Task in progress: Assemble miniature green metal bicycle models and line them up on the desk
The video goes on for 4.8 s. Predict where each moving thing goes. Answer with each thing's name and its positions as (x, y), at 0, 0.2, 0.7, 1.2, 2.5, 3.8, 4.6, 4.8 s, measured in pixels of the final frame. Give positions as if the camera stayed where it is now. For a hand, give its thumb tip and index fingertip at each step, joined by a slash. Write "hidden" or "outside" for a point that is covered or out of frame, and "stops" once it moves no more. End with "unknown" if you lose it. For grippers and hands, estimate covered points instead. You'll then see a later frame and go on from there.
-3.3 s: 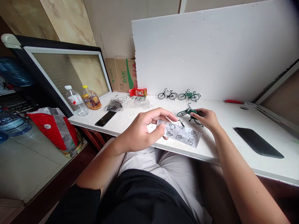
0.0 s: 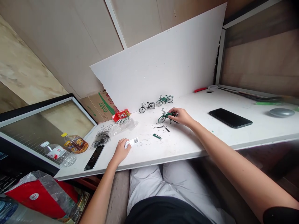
green miniature bicycle: (168, 116) (168, 116) (168, 117) (168, 117) (170, 117) (167, 118) (143, 113) (146, 113)
left hand: (129, 144)/(130, 143) (129, 143)/(130, 140) (129, 142)/(130, 142) (129, 142)/(130, 142) (128, 141)/(130, 140) (164, 114)/(164, 115) (141, 108)/(140, 109) (142, 109)/(141, 110)
right hand: (169, 116)/(169, 114) (168, 117)/(169, 114) (167, 116)/(168, 111) (168, 115)/(168, 114) (172, 112)/(172, 114) (168, 112)/(168, 114) (171, 108)/(172, 112) (171, 109)/(172, 111)

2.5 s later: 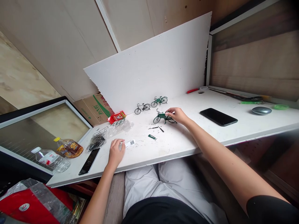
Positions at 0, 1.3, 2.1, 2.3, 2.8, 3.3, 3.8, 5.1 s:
green miniature bicycle: (164, 117) (160, 118) (138, 112) (140, 112) (139, 113) (141, 112) stops
left hand: (123, 143)/(125, 141) (158, 115)/(158, 116) (135, 109)/(135, 110) (137, 110)/(137, 111) (135, 113)/(134, 111) (137, 112)/(136, 112) stops
right hand: (165, 113)/(165, 114) (161, 113)/(162, 114) (164, 109)/(165, 112) (165, 109)/(166, 112) (160, 101)/(162, 94) (161, 96)/(161, 91) (149, 114)/(151, 112) (148, 115)/(149, 113)

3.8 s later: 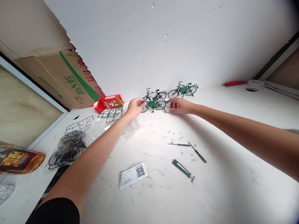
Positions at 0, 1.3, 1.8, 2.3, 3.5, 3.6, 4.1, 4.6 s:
green miniature bicycle: (183, 90) (183, 90) (183, 90) (181, 90) (204, 71) (200, 69) (208, 64) (216, 62)
right hand: (167, 111)/(168, 107) (162, 112)/(165, 109) (183, 102)/(174, 97) (189, 91)/(189, 78) (231, 58)/(217, 60) (229, 54)/(213, 56) (242, 43)/(222, 48) (260, 39)/(234, 44)

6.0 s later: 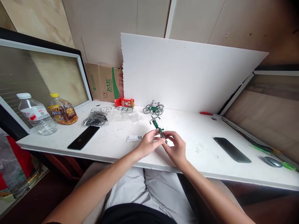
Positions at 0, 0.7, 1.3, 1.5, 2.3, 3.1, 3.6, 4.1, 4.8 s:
green miniature bicycle: (158, 128) (160, 133) (152, 130) (151, 129) (147, 127) (149, 129) (150, 130) (154, 135) (159, 142)
thin mini screwdriver: (165, 133) (165, 133) (165, 133) (165, 133) (165, 133) (163, 131) (160, 128) (164, 134) (163, 143)
left hand: (165, 139)/(164, 133) (158, 135)/(159, 134) (148, 131)/(150, 130) (147, 130)/(147, 129) (147, 133)/(147, 130) (150, 135)/(148, 131) (151, 136)/(149, 132) (157, 140)/(154, 136) (162, 146)/(158, 141)
right hand: (162, 139)/(164, 135) (176, 133)/(175, 133) (175, 139)/(170, 138) (176, 139)/(170, 138) (175, 139)/(171, 140) (163, 130)/(162, 130) (162, 130)/(162, 131) (168, 134)/(167, 135) (165, 144)/(163, 146)

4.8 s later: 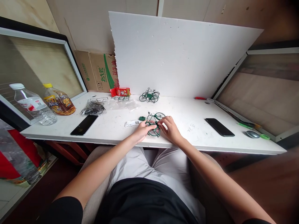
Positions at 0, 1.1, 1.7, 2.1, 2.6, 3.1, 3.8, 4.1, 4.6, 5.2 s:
thin mini screwdriver: (158, 124) (158, 124) (159, 125) (159, 125) (162, 122) (168, 120) (168, 120) (166, 121) stops
right hand: (160, 124)/(158, 126) (160, 127)/(155, 125) (160, 127)/(157, 126) (161, 128)/(156, 126) (164, 124)/(161, 121) (172, 122)/(172, 123) (173, 114)/(172, 116) (170, 116)/(169, 118) stops

